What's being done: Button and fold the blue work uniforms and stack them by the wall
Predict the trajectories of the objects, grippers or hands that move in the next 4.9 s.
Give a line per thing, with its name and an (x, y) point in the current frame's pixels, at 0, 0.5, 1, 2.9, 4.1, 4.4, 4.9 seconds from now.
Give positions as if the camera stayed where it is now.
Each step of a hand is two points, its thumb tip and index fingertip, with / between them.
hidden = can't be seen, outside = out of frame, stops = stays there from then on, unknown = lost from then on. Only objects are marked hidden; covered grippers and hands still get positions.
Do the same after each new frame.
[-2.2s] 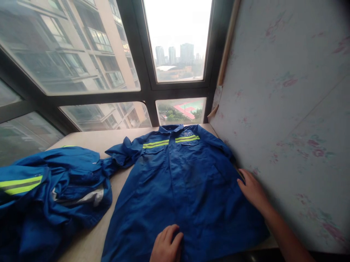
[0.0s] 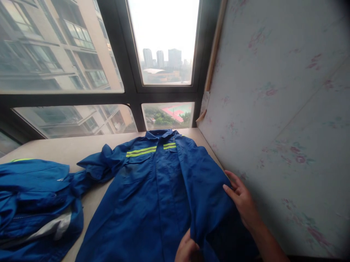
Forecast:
blue work jacket with yellow reflective stripes: (163, 191) (164, 192) (163, 193) (166, 184) (170, 178) stops
left hand: (201, 243)/(202, 227) (207, 233)/(206, 225) (202, 223)/(209, 229) (228, 226)/(228, 220) (74, 142)/(66, 141) (21, 143)/(23, 132) outside
right hand: (222, 186)/(222, 173) (225, 193)/(225, 177) (229, 208)/(231, 193) (191, 151)/(193, 146) (198, 151)/(199, 147) stops

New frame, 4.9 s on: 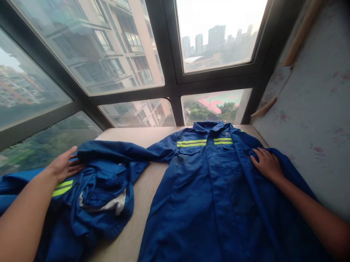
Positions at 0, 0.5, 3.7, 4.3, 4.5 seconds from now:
blue work jacket with yellow reflective stripes: (212, 184) (212, 185) (216, 212) (213, 215) (215, 215)
right hand: (252, 156)/(253, 150) (252, 156)/(253, 150) outside/(196, 240) outside outside/(181, 257)

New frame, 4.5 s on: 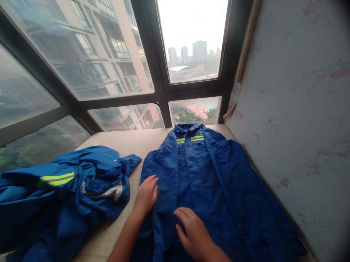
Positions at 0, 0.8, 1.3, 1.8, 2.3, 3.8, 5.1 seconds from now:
blue work jacket with yellow reflective stripes: (194, 186) (189, 174) (189, 173) (193, 177) (197, 182) stops
left hand: (156, 186)/(160, 179) (155, 159)/(155, 156) (155, 159)/(154, 155) (158, 163)/(160, 155) (173, 205)/(174, 189) (158, 251)/(163, 227) (204, 238)/(212, 219)
right hand: (180, 229)/(170, 215) (161, 152)/(162, 147) (169, 146)/(170, 141) (217, 199)/(210, 188) (200, 225)/(192, 206) (218, 230)/(211, 216) (251, 237)/(232, 222)

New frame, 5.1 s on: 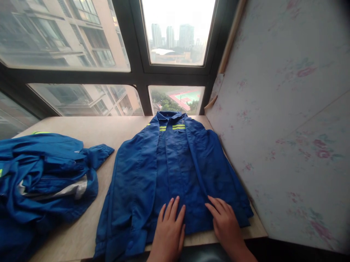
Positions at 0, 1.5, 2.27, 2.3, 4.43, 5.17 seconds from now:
blue work jacket with yellow reflective stripes: (172, 171) (172, 171) (176, 156) (176, 155) (172, 176) (166, 178)
left hand: (179, 223)/(187, 205) (172, 227)/(181, 211) (200, 130)/(201, 124) (200, 130)/(201, 124) (156, 238)/(162, 223) (227, 210)/(219, 201)
right hand: (219, 215)/(205, 205) (226, 179)/(221, 172) (209, 140)/(208, 135) (209, 140)/(208, 134) (235, 204)/(239, 192) (226, 170)/(226, 166)

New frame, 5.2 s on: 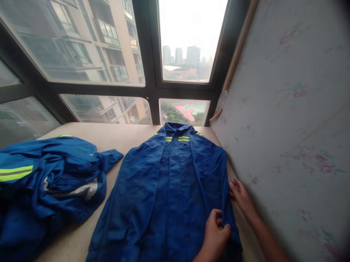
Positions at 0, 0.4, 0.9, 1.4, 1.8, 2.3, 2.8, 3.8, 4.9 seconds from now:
blue work jacket with yellow reflective stripes: (172, 186) (172, 185) (163, 185) (164, 182) (164, 181) (172, 183) (183, 182) (194, 181) (197, 182)
left hand: (234, 226)/(225, 216) (233, 236)/(225, 216) (186, 244)/(185, 213) (193, 225)/(201, 204) (198, 232)/(200, 210) (114, 242)/(107, 229) (136, 241)/(127, 229) (176, 250)/(186, 232) (195, 227)/(198, 205)
right hand: (232, 182)/(232, 179) (218, 150)/(217, 149) (181, 153)/(182, 144) (184, 154)/(183, 148) (181, 155)/(181, 148) (188, 155)/(187, 149) (189, 146)/(189, 143) (165, 147)/(164, 141) (190, 155)/(189, 150)

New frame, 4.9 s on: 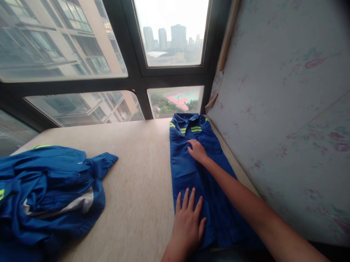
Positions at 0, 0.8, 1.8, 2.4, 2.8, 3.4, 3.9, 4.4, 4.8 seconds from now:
blue work jacket with yellow reflective stripes: (200, 173) (200, 173) (175, 177) (174, 178) (175, 179) (176, 185) (170, 169) (172, 170) (172, 171)
left hand: (204, 219)/(204, 197) (203, 219)/(204, 197) (172, 224)/(176, 204) (177, 244)/(183, 224) outside/(179, 245) (156, 218)/(165, 205) (167, 184)/(169, 173) (166, 188)/(167, 175) (138, 218)/(136, 212)
right hand: (189, 147)/(187, 142) (198, 154)/(198, 149) (183, 195)/(181, 182) (199, 222)/(191, 215) (207, 249)/(192, 241) (194, 204)/(194, 199) (183, 169)/(180, 163) (188, 171)/(182, 165) (204, 179)/(203, 169)

